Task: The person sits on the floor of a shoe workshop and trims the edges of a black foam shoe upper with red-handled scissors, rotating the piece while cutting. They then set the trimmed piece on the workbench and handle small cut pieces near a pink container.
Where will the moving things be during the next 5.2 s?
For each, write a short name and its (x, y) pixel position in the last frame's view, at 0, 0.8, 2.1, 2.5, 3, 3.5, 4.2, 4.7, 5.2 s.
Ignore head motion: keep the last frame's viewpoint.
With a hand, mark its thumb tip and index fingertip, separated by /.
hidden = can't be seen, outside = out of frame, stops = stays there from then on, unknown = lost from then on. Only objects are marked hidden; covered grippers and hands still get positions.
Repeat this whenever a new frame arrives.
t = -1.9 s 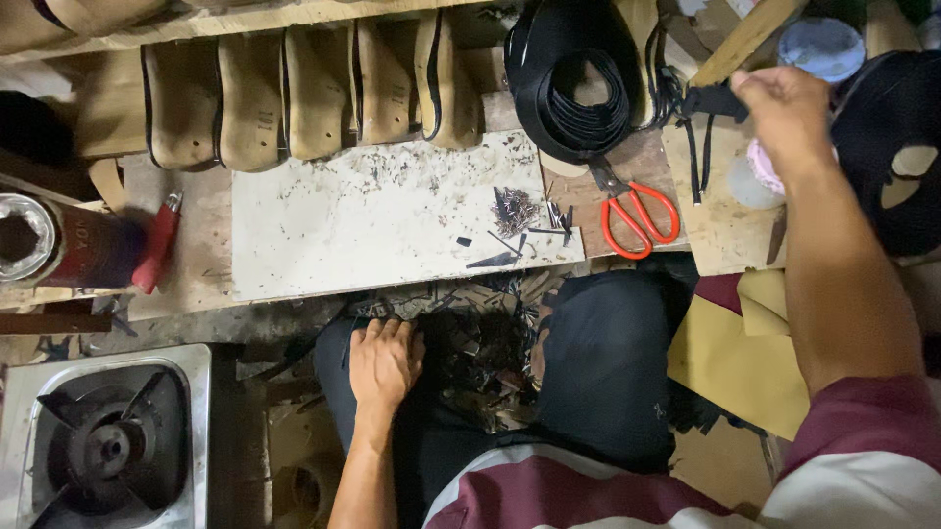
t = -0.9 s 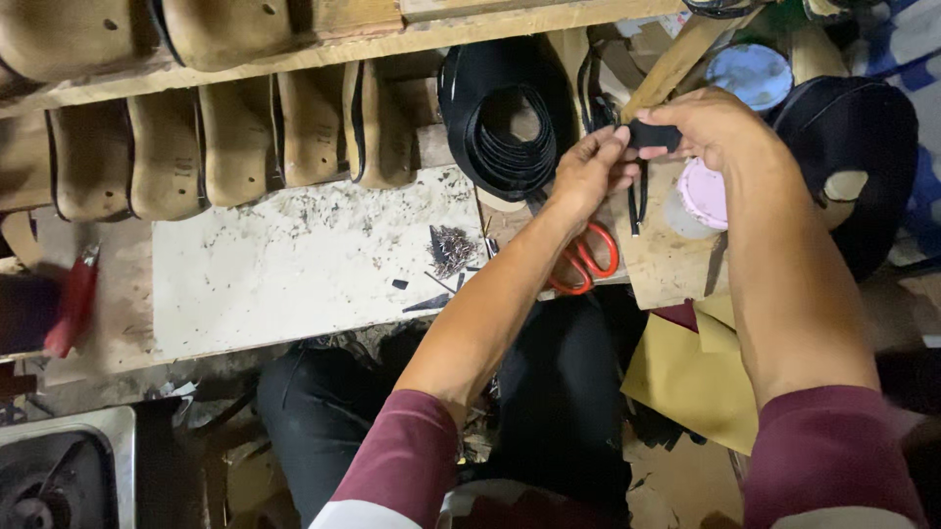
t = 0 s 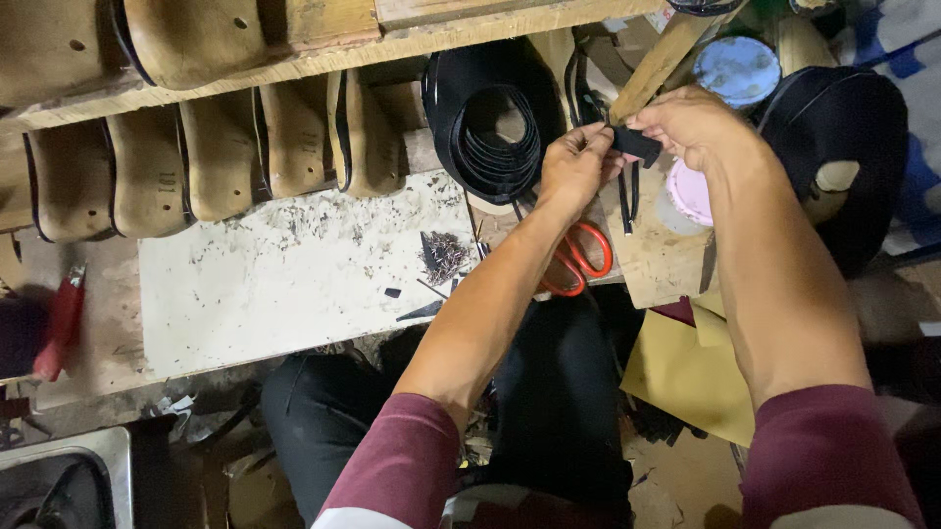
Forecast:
left hand: (618, 111)/(624, 110) (616, 120)/(617, 115) (596, 125)/(589, 117) (617, 139)/(586, 104) (599, 133)/(586, 127) (596, 139)/(585, 137) (609, 131)/(586, 117) (612, 126)/(603, 123) (616, 128)/(594, 143)
right hand: (617, 114)/(619, 118) (616, 110)/(616, 107) (630, 177)/(639, 157) (642, 138)/(614, 144) (631, 106)/(602, 118) (661, 101)/(599, 114) (606, 192)/(605, 182) (637, 152)/(625, 112) (636, 149)/(626, 116)

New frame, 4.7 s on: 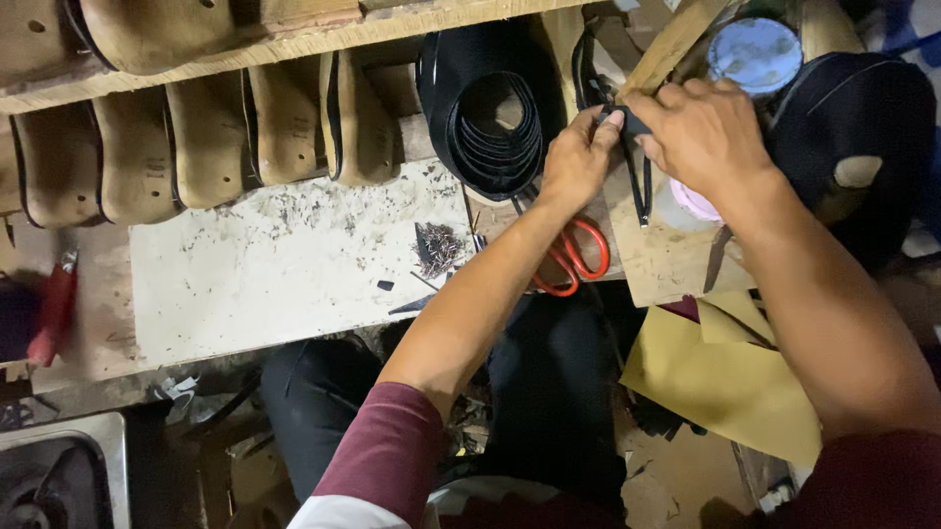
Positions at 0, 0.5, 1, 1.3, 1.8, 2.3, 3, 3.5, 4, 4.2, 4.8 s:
small black clip-on lamp: (634, 121) (632, 123) (636, 126) (640, 122) (645, 130) (642, 137) stops
left hand: (620, 112)/(611, 109) (624, 115)/(601, 130) (625, 112)/(608, 121) (593, 99)/(645, 128) (625, 99)/(636, 131) (641, 105)/(628, 140) (641, 107)/(646, 138) (650, 109)/(660, 109) (633, 113)/(652, 119) (646, 112)/(655, 127) (625, 113)/(643, 120)
right hand: (646, 141)/(634, 97) (644, 137)/(635, 102) (639, 147)/(645, 101) (652, 134)/(666, 103) (662, 140)/(666, 114) (665, 148)/(670, 130) (674, 142)/(671, 127) (673, 144)/(672, 130) (670, 141)/(669, 127) (670, 145)/(669, 127) (663, 148)/(666, 132)

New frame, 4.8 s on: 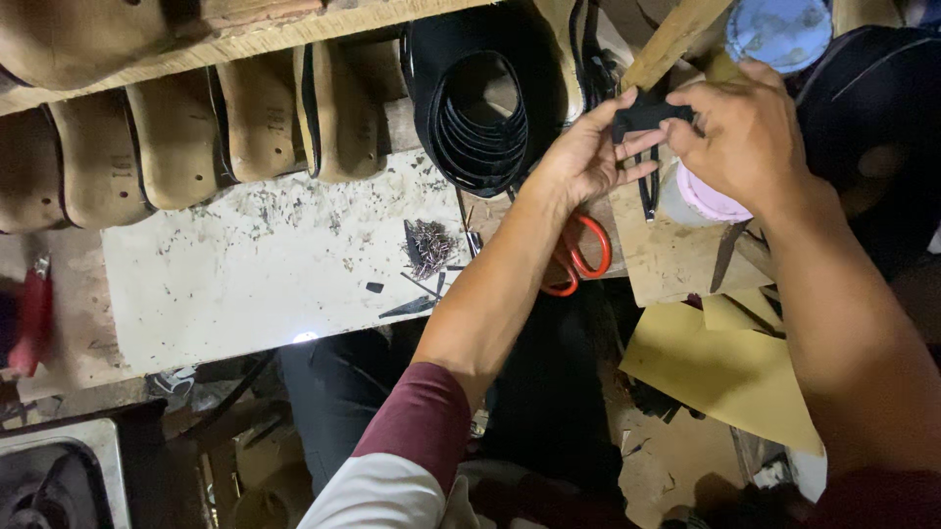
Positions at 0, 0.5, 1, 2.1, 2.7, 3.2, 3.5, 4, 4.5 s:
left hand: (631, 88)/(650, 94) (629, 84)/(674, 102) (615, 89)/(665, 115) (619, 88)/(649, 102) (629, 96)/(649, 108) (629, 92)/(656, 107) (631, 97)/(646, 107) (636, 76)/(652, 94) (638, 72)/(637, 109)
right hand: (670, 127)/(674, 109) (670, 102)/(672, 99) (669, 101)/(673, 91) (664, 118)/(679, 90) stops

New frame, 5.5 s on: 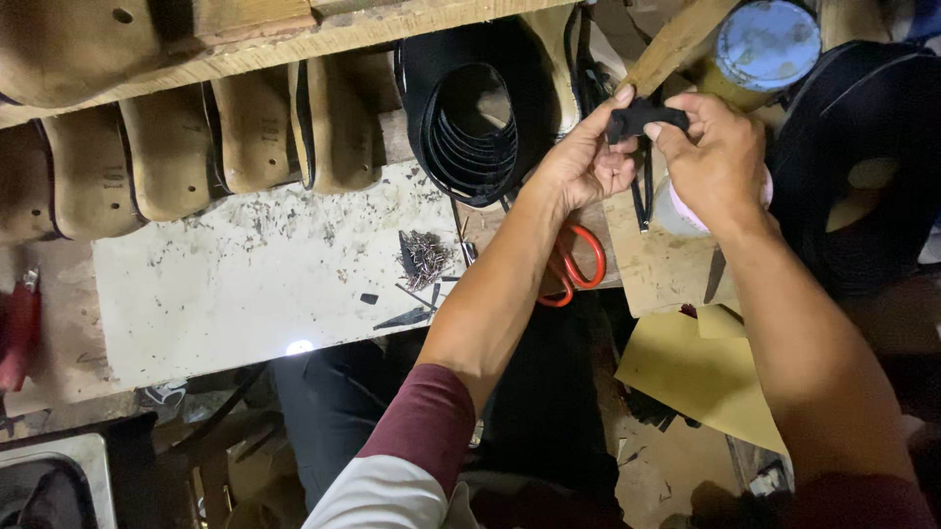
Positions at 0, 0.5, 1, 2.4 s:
left hand: (624, 89)/(623, 127) (619, 103)/(629, 118) (614, 106)/(630, 124) (434, 342)/(454, 332)
right hand: (655, 126)/(673, 105) (654, 127)/(670, 111) (653, 128)/(667, 112) (664, 165)/(712, 91)

